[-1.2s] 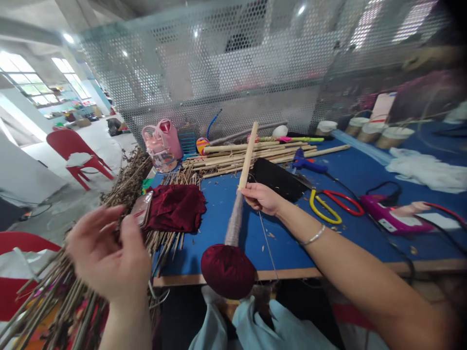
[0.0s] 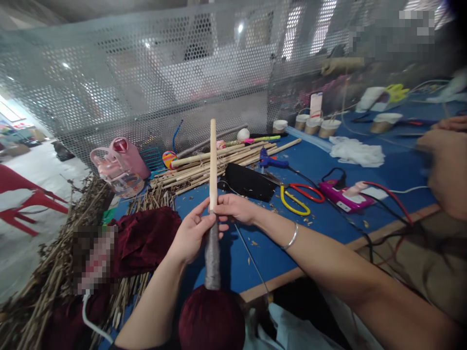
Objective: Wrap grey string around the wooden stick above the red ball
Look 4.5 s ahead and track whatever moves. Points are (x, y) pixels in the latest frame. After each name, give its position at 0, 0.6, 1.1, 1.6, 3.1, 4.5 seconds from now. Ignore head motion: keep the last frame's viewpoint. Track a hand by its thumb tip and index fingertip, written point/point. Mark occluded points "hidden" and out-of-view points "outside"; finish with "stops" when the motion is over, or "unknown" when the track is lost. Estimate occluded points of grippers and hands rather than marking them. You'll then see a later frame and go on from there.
wooden stick with dark red ball: (213, 228) (210, 231) (210, 227) (209, 222) (203, 227) (212, 228)
grey wrapping string: (250, 255) (247, 255) (248, 255) (243, 247) (239, 254) (246, 250)
left hand: (218, 216)/(213, 199) (217, 213)/(211, 198) (216, 212)/(211, 200) (205, 203)/(207, 198) (207, 219)/(205, 220) (219, 214)/(214, 215)
right hand: (212, 210)/(213, 215) (209, 210)/(208, 214) (208, 210)/(208, 214) (207, 205)/(208, 210) (205, 208)/(200, 212) (210, 204)/(212, 204)

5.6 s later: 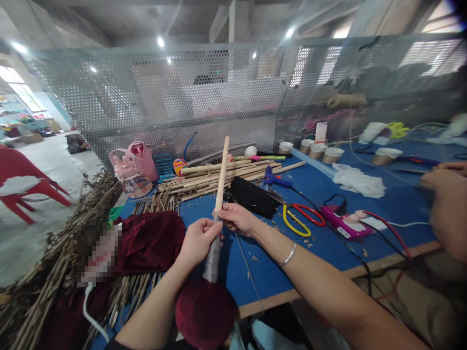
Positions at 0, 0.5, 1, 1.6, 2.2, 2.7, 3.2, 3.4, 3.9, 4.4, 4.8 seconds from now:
wooden stick with dark red ball: (216, 236) (214, 237) (213, 238) (216, 235) (214, 239) (213, 240) (211, 240) (209, 241) (193, 234) (190, 236) (190, 233)
grey wrapping string: (247, 264) (245, 265) (246, 266) (250, 263) (249, 267) (252, 267) (253, 265) (254, 264) (240, 274) (224, 287) (233, 271)
short grey string piece: hidden hidden hidden hidden hidden hidden hidden hidden (257, 248) (257, 248) (225, 190)
left hand: (224, 223)/(219, 231) (223, 223)/(216, 234) (223, 225)/(215, 234) (221, 221)/(218, 232) (220, 219)/(221, 230) (220, 223)/(214, 235) (222, 225)/(213, 210) (217, 222)/(217, 216) (196, 208)/(199, 214) (192, 208)/(195, 213) (191, 209)/(195, 213)

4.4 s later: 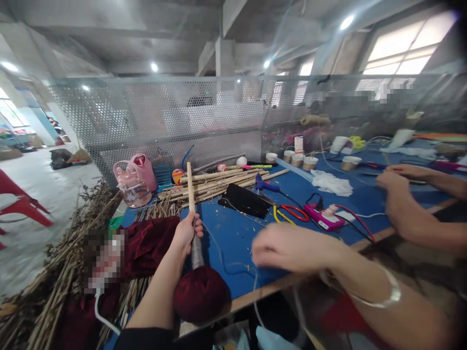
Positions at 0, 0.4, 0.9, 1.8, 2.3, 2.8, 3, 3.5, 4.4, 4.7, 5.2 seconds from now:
wooden stick with dark red ball: (195, 236) (194, 233) (194, 234) (202, 231) (202, 231) (203, 231) (208, 230) (204, 228) (212, 223) (216, 225) (217, 219)
grey wrapping string: (230, 271) (237, 257) (237, 257) (237, 257) (237, 257) (237, 257) (237, 257) (237, 257) (237, 257) (236, 248) (235, 248)
short grey string piece: (250, 218) (226, 185) (209, 162) (244, 242) (243, 244) (239, 228) (236, 218) (220, 208) (227, 201) hidden hidden
left hand: (195, 211)/(198, 215) (194, 212)/(198, 215) (194, 211)/(198, 215) (204, 207)/(208, 214) (205, 208)/(208, 214) (206, 209)/(210, 215) (213, 210)/(217, 218) (205, 209)/(210, 213) (210, 203)/(216, 206) (211, 206)/(218, 208) (221, 210)/(219, 221)
right hand: (245, 233)/(252, 238) (211, 190)/(214, 191) (218, 152)/(217, 157) (237, 211)/(235, 208) (299, 273)/(288, 270) unknown

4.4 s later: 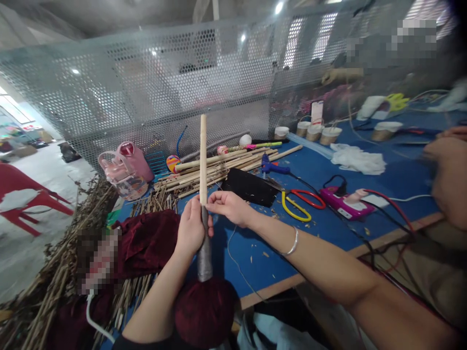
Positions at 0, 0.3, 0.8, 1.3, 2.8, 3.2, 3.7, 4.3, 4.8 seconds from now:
wooden stick with dark red ball: (204, 222) (208, 223) (210, 217) (214, 213) (212, 228) (212, 224) (212, 225) stops
grey wrapping string: (231, 253) (231, 253) (230, 253) (232, 252) (234, 255) (240, 254) stops
left hand: (199, 199)/(209, 200) (200, 203)/(212, 202) (214, 207)/(213, 217) (221, 208)/(215, 216) (219, 213)/(215, 218) (216, 211)/(213, 214) (216, 214)/(211, 212) (215, 214)/(196, 198) (215, 215)/(197, 200)
right hand: (205, 206)/(208, 207) (206, 210)/(203, 213) (209, 201)/(206, 204) (213, 199)/(212, 203) (209, 206)/(212, 209) (211, 204)/(212, 207) (208, 205)/(212, 211) stops

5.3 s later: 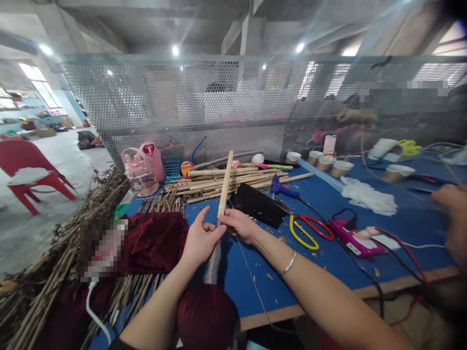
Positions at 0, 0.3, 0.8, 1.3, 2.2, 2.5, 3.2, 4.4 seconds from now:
grey wrapping string: (250, 272) (253, 273) (253, 273) (254, 274) (256, 272) (259, 275) (259, 274) (264, 274)
left hand: (226, 225)/(211, 208) (224, 219)/(213, 209) (226, 222)/(214, 210) (226, 222)/(215, 212) (226, 223)/(212, 209) (228, 226)/(223, 231) (221, 218)/(229, 228) (230, 227)/(219, 235)

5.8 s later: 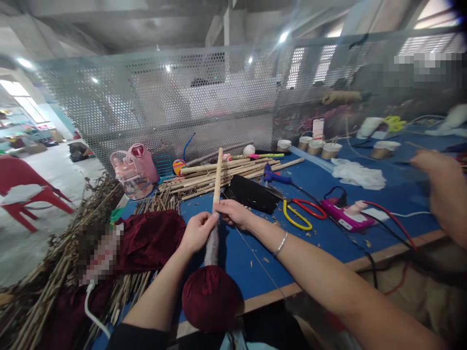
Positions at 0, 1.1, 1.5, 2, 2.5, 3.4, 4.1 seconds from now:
wooden stick with dark red ball: (214, 228) (217, 226) (215, 227) (214, 226) (214, 226) (218, 219) (217, 221)
left hand: (218, 214)/(215, 225) (221, 213)/(221, 220) (220, 212)/(219, 221) (219, 212)/(218, 222) (222, 215)/(216, 222) (220, 213)/(224, 217) (221, 214)/(218, 221)

